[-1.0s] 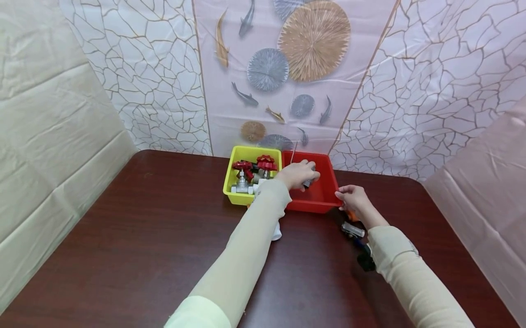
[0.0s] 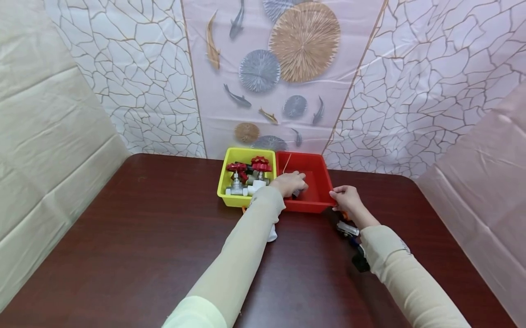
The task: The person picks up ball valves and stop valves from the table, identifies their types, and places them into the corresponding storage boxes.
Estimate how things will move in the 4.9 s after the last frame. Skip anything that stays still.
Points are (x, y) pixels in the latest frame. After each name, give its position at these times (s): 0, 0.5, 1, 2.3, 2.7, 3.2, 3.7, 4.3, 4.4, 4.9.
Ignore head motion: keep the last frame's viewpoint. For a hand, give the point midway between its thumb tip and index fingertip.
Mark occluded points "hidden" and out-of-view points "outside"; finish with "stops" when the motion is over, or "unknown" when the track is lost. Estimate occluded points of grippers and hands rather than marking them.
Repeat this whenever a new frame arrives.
left hand: (305, 192) (306, 196) (306, 194) (306, 192) (307, 193) (307, 193) (305, 194) (297, 194) (296, 193) (286, 194)

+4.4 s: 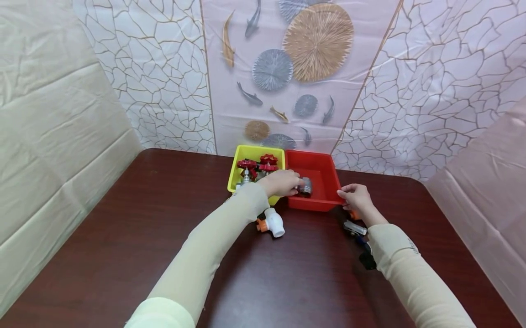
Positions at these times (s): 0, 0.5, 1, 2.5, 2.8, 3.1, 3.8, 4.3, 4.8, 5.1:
white plastic ball valve with orange handle: (273, 223) (273, 223) (273, 223) (265, 222) (262, 223) (262, 223) (271, 223) (292, 225) (302, 223) (309, 218)
left hand: (304, 191) (295, 192) (291, 193) (286, 194) unknown
right hand: (342, 191) (345, 190) (340, 185) (271, 223) (269, 223) (266, 225) (272, 227) (292, 230) (300, 226) (306, 222)

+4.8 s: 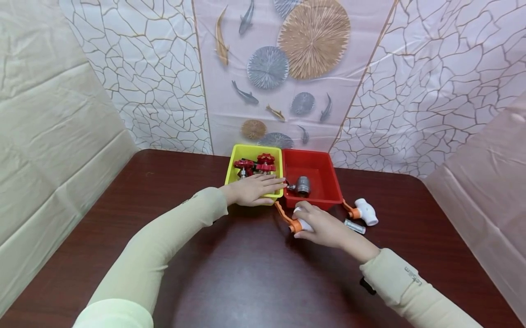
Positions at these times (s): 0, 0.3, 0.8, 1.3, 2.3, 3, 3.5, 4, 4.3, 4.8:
white plastic ball valve with orange handle: (299, 225) (306, 220) (318, 208) (327, 191) (318, 169) (318, 173) (315, 179) (316, 184) stops
right hand: (298, 226) (304, 222) (316, 211) (323, 194) (317, 170) (316, 173) (316, 180) stops

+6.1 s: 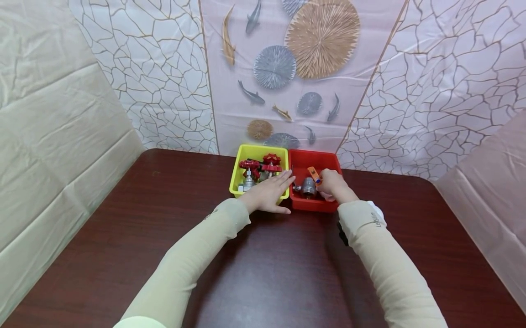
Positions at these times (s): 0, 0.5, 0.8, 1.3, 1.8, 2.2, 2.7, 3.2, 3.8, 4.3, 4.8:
small metal ball valve with blue handle: (363, 240) (363, 240) (363, 240) (363, 240) (363, 240) (363, 240) (363, 240) (363, 240) (363, 240) (376, 250) (367, 255)
right hand: (323, 183) (323, 180) (326, 178) (336, 175) (345, 173) (346, 177) (357, 189) (389, 204) (421, 216) stops

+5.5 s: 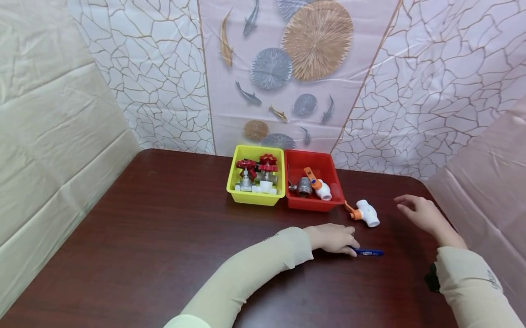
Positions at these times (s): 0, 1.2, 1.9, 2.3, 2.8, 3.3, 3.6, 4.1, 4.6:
small metal ball valve with blue handle: (362, 251) (342, 249) (324, 242) (316, 238) (300, 234) (308, 213) (316, 194) (319, 170) (322, 175)
left hand: (361, 254) (334, 251) (321, 244) (313, 240) (300, 237) (307, 216) (317, 197) (321, 177) (322, 182)
right hand: (398, 202) (367, 193) (349, 192) (345, 190) stops

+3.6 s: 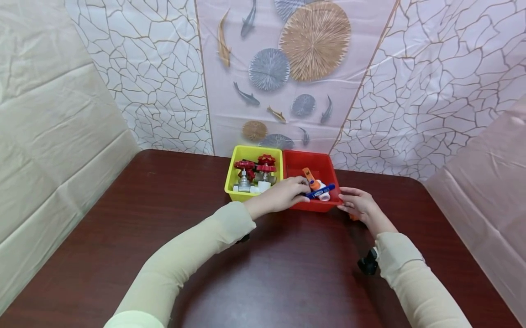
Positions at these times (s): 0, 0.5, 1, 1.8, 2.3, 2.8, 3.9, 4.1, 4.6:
small metal ball valve with blue handle: (314, 194) (317, 171) (320, 175) (313, 189) (312, 191) (315, 193) stops
left hand: (315, 198) (319, 178) (320, 182) (320, 191) (317, 194) (320, 195) (317, 194) stops

